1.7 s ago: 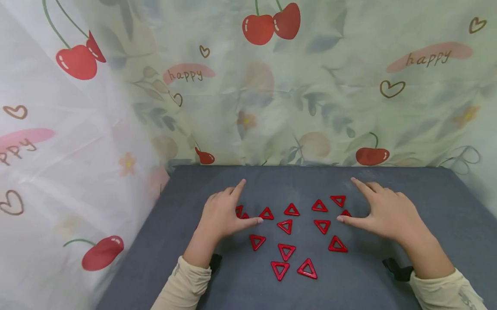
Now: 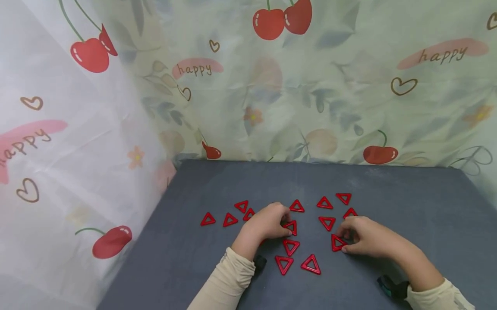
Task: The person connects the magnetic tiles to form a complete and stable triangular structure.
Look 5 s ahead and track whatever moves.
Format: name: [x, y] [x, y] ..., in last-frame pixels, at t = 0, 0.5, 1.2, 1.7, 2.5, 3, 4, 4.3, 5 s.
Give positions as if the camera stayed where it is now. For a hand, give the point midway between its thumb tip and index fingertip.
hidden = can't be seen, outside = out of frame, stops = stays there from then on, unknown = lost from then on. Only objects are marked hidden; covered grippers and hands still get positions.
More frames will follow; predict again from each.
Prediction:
red and yellow triangular magnetic tile: [338, 243] [324, 240] [301, 231] [300, 228] stops
red and yellow triangular magnetic tile: hidden hidden hidden hidden [272, 210] [273, 213] [285, 220] [289, 222] [291, 224]
left hand: [289, 227] [289, 226] [289, 226] [290, 225] [272, 205] [271, 210] [283, 216] [284, 219] [287, 224]
right hand: [335, 242] [322, 239] [303, 231] [302, 227] [300, 226] [300, 225] [300, 226] [298, 225] [293, 225]

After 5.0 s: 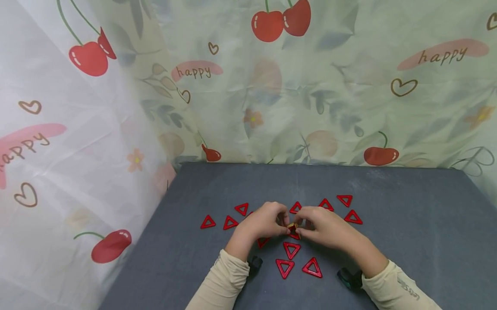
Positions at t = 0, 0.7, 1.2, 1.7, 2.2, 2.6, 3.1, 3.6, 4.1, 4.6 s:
red and yellow triangular magnetic tile: [242, 208] [242, 209] [242, 209] [243, 209] [246, 206] [250, 204] [258, 213] [268, 219] [275, 224] [285, 227]
left hand: [287, 227] [269, 210] [243, 207] [242, 209] [242, 207] [249, 204] [256, 207] [263, 215] [274, 216] [283, 218]

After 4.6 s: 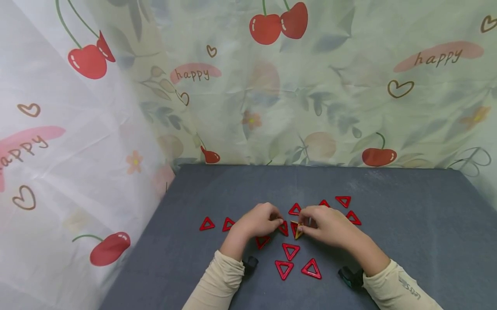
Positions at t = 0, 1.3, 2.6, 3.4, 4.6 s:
red and yellow triangular magnetic tile: hidden [329, 231] [327, 225] [313, 218] [307, 212]
left hand: [282, 219] [289, 216] [295, 214] [295, 214] [290, 209]
right hand: [298, 227] [314, 220] [325, 226] [312, 219] [305, 211]

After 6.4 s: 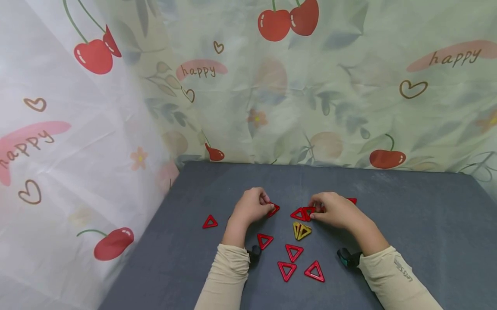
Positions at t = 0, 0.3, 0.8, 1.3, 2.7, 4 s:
red and yellow triangular magnetic tile: [273, 210] [282, 209] [288, 209] [291, 209] [294, 212] [299, 211]
left hand: [270, 203] [278, 202] [285, 203] [289, 206] [280, 203] [235, 216]
right hand: [307, 211] [306, 210] [303, 209] [301, 208] [295, 209] [299, 209]

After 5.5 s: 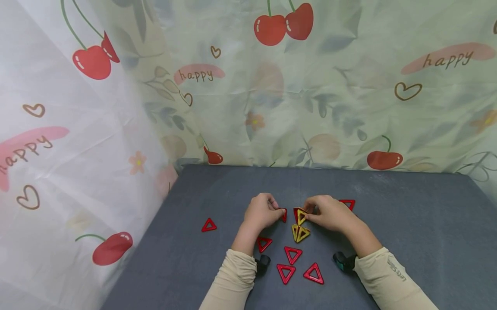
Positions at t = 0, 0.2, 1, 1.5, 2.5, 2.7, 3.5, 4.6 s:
red and yellow triangular magnetic tile: [284, 215] [289, 216] [297, 215] stops
red and yellow triangular magnetic tile: [314, 275] [314, 275] [314, 275] [314, 275] [314, 275] [315, 273] [319, 269] [309, 262]
left hand: [279, 208] [283, 210] [295, 210] [294, 209] [289, 243] [290, 246] [287, 255] [290, 258]
right hand: [301, 213] [301, 213] [301, 212] [301, 211] [313, 262] [314, 271] [321, 268] [312, 263]

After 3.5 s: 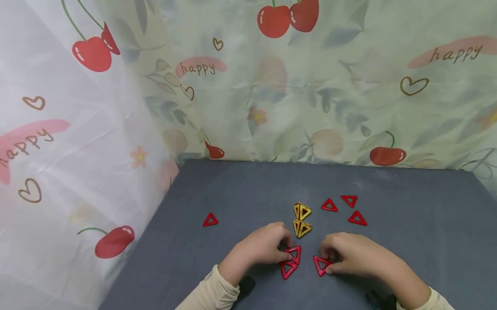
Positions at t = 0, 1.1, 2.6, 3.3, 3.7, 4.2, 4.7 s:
red and yellow triangular magnetic tile: [321, 264] [310, 258] [311, 256] [309, 258] stops
red and yellow triangular magnetic tile: [288, 269] [288, 269] [286, 250] [297, 252] stops
right hand: [323, 264] [313, 258] [311, 252] [310, 253] [305, 252] stops

